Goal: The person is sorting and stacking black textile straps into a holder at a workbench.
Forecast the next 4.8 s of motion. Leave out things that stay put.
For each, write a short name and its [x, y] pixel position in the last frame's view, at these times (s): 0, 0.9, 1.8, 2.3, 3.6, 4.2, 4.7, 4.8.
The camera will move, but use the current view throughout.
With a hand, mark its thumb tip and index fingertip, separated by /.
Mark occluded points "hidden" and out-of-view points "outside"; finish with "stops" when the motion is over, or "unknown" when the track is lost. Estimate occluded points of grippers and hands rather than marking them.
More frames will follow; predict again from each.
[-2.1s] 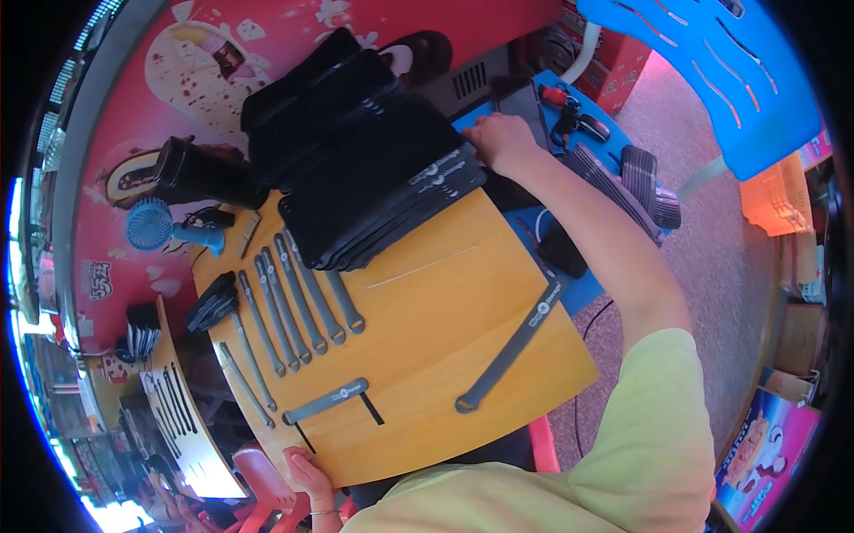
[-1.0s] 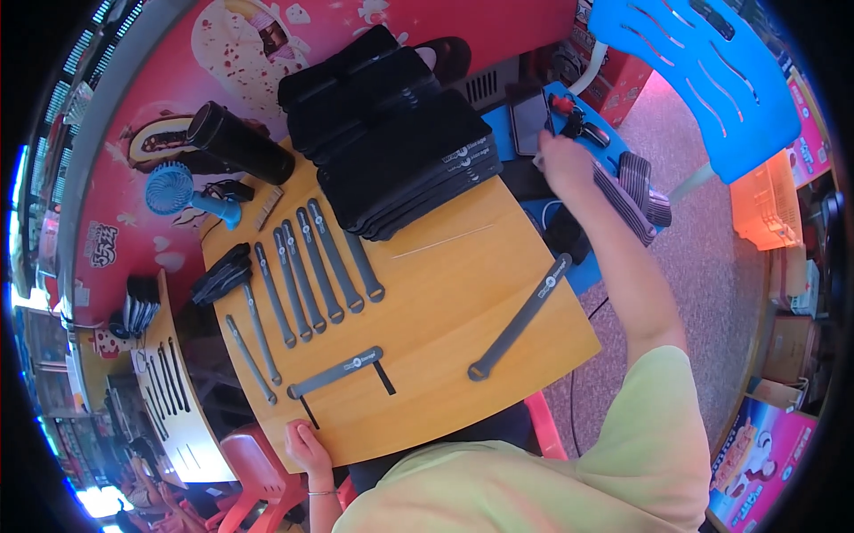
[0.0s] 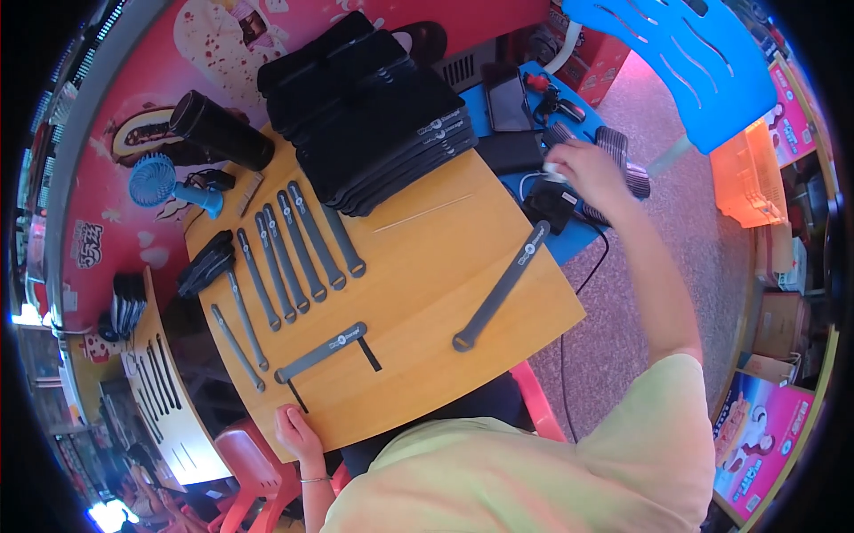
crumpled white tissue: [552, 171] [568, 226] [561, 245] [496, 133] hidden hidden hidden hidden
right hand: [573, 174]/[575, 173] [575, 209]/[576, 204] [568, 227]/[565, 219] [504, 122]/[501, 110] [498, 281]/[492, 276] [494, 258]/[492, 255] [490, 270]/[488, 266] [487, 272]/[485, 267]

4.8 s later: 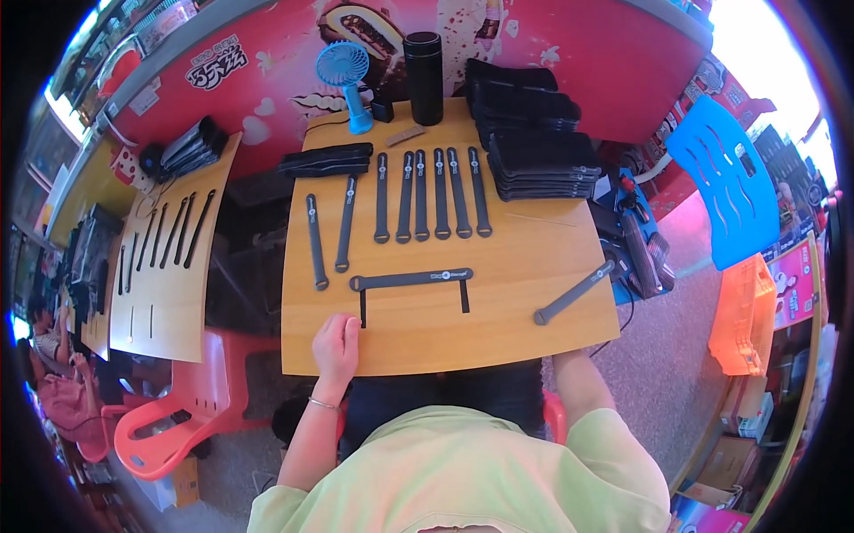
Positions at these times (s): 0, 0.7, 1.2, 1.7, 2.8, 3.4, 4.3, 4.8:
left hand: [356, 316]/[359, 322] [357, 316]/[359, 321] [356, 316]/[357, 319] [358, 316]/[359, 320] [356, 318]/[359, 325] [341, 375]/[357, 366] [408, 341]/[402, 341] [415, 344]/[407, 342]
right hand: [537, 298]/[533, 297] [526, 302]/[522, 300] [557, 319]/[552, 315] [667, 305]/[666, 306] [614, 184]/[620, 176] [556, 276]/[554, 276] [504, 312]/[500, 303] [509, 313]/[504, 305]

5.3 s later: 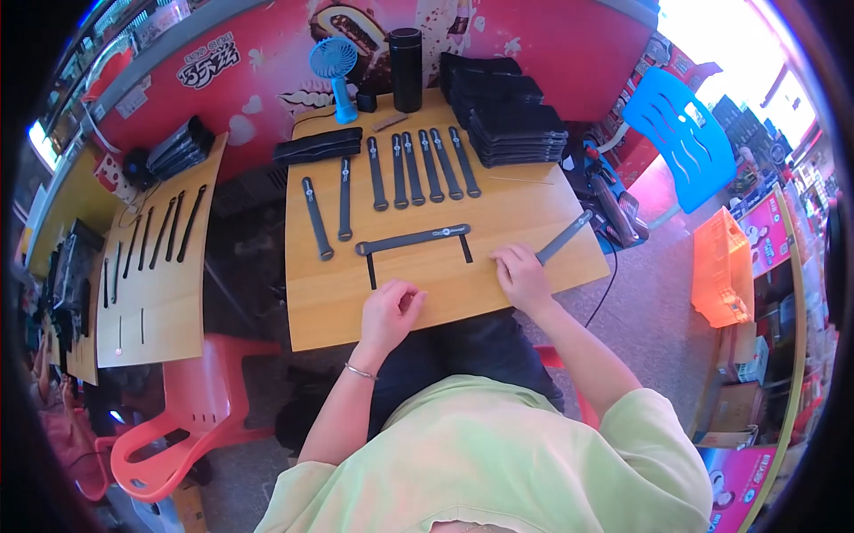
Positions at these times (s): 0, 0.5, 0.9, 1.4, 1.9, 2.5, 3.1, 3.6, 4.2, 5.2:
black strap with white logo: [316, 219] [316, 219] [316, 219] [309, 213] [311, 219] [419, 277] [418, 259] [418, 247] stops
left hand: [426, 292]/[417, 293] [420, 298]/[414, 300] [362, 265]/[352, 261] [319, 243]/[302, 230] [303, 250]/[295, 248] [385, 288]/[377, 277] [370, 272]/[370, 264] [364, 261]/[362, 255] [359, 259]/[357, 255] unknown
right hand: [505, 258]/[501, 254] [578, 166]/[577, 156] [577, 166]/[580, 154] [602, 147]/[605, 138] [513, 232]/[506, 226] [459, 252]/[454, 221] [483, 241]/[478, 234] [484, 233]/[484, 226] stops

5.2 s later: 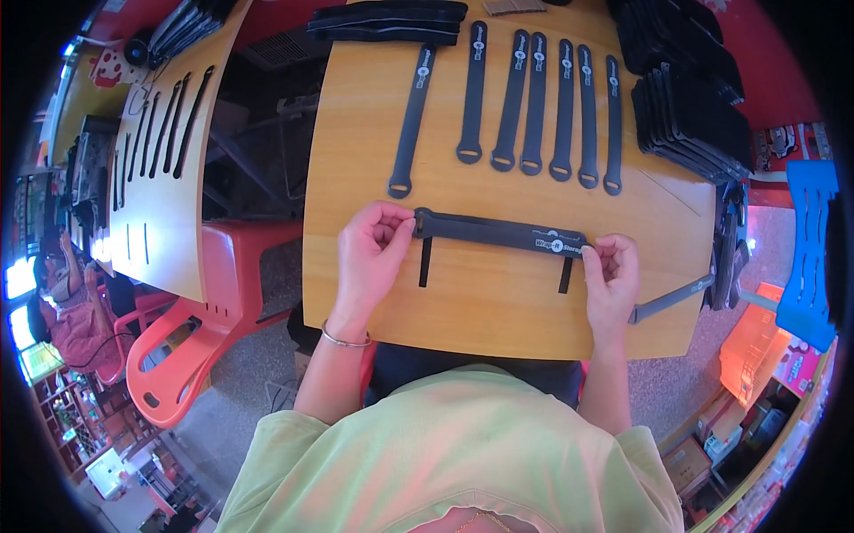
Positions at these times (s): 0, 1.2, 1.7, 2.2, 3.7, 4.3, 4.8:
right hand: [589, 245]/[602, 239] [582, 241]/[596, 239] [581, 240]/[596, 238] [582, 240]/[596, 238] [580, 241]/[593, 237] [582, 241]/[593, 236] [711, 233]/[712, 226]

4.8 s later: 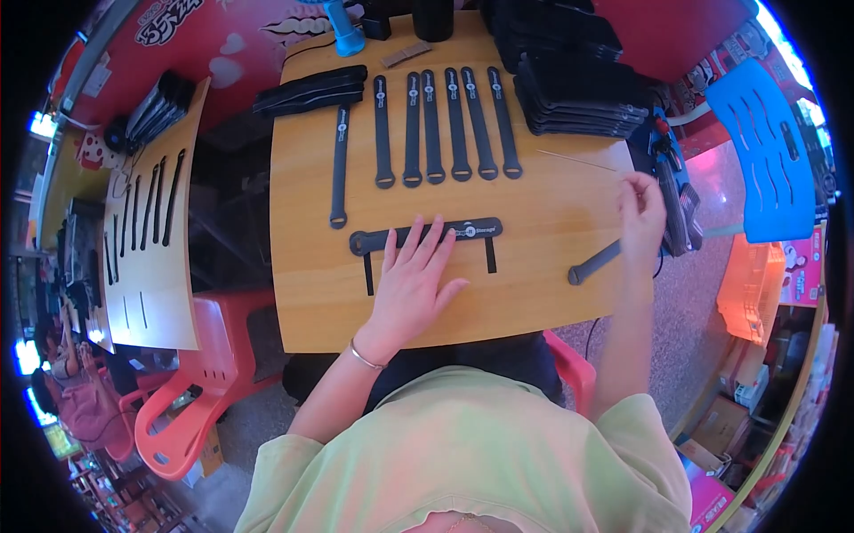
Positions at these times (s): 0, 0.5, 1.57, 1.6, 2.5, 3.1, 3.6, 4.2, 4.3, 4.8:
black strap with white logo: [602, 259] [602, 259] [612, 258] [613, 258] [497, 266] [433, 254] [430, 245] stops
left hand: [467, 277]/[453, 231] [474, 283]/[465, 233] [570, 290]/[567, 283] [569, 291]/[567, 283] [426, 283]/[431, 274] [361, 258]/[362, 253] stops
right hand: [627, 181]/[627, 175] [641, 127]/[644, 113] [643, 234]/[649, 217] [643, 236]/[650, 219] [589, 246]/[588, 234] [523, 241]/[520, 231] [516, 238]/[523, 229] stops

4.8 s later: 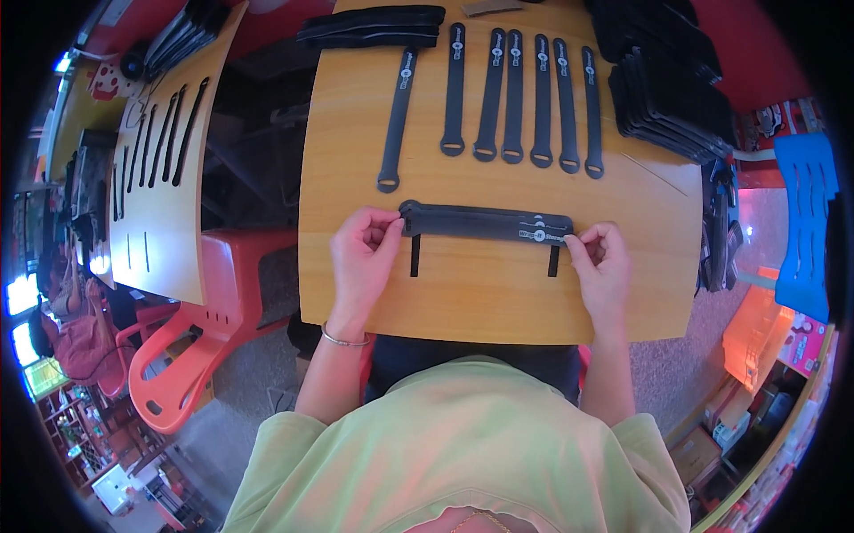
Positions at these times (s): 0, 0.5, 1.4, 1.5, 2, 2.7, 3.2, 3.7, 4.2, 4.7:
black strap with white logo: [398, 117] [398, 117] [398, 117] [398, 117] [383, 127] [380, 137] [361, 164] [487, 264] [493, 255] [488, 236]
left hand: [402, 222]/[400, 217] [401, 221]/[400, 216] [403, 220]/[397, 219] [400, 214]/[392, 214] [379, 175]/[359, 147] [372, 185]/[369, 171] [332, 227]/[333, 213] [410, 268]/[418, 255] [410, 253]/[411, 239] [406, 229]/[403, 222]
right hand: [573, 236]/[588, 237] [571, 232]/[588, 237] [570, 230]/[586, 234] [571, 229]/[586, 232] [577, 231]/[586, 227] [393, 80]/[376, 69] [374, 41]/[363, 57] [567, 260]/[560, 243] [586, 252]/[584, 238] [578, 243]/[586, 236]

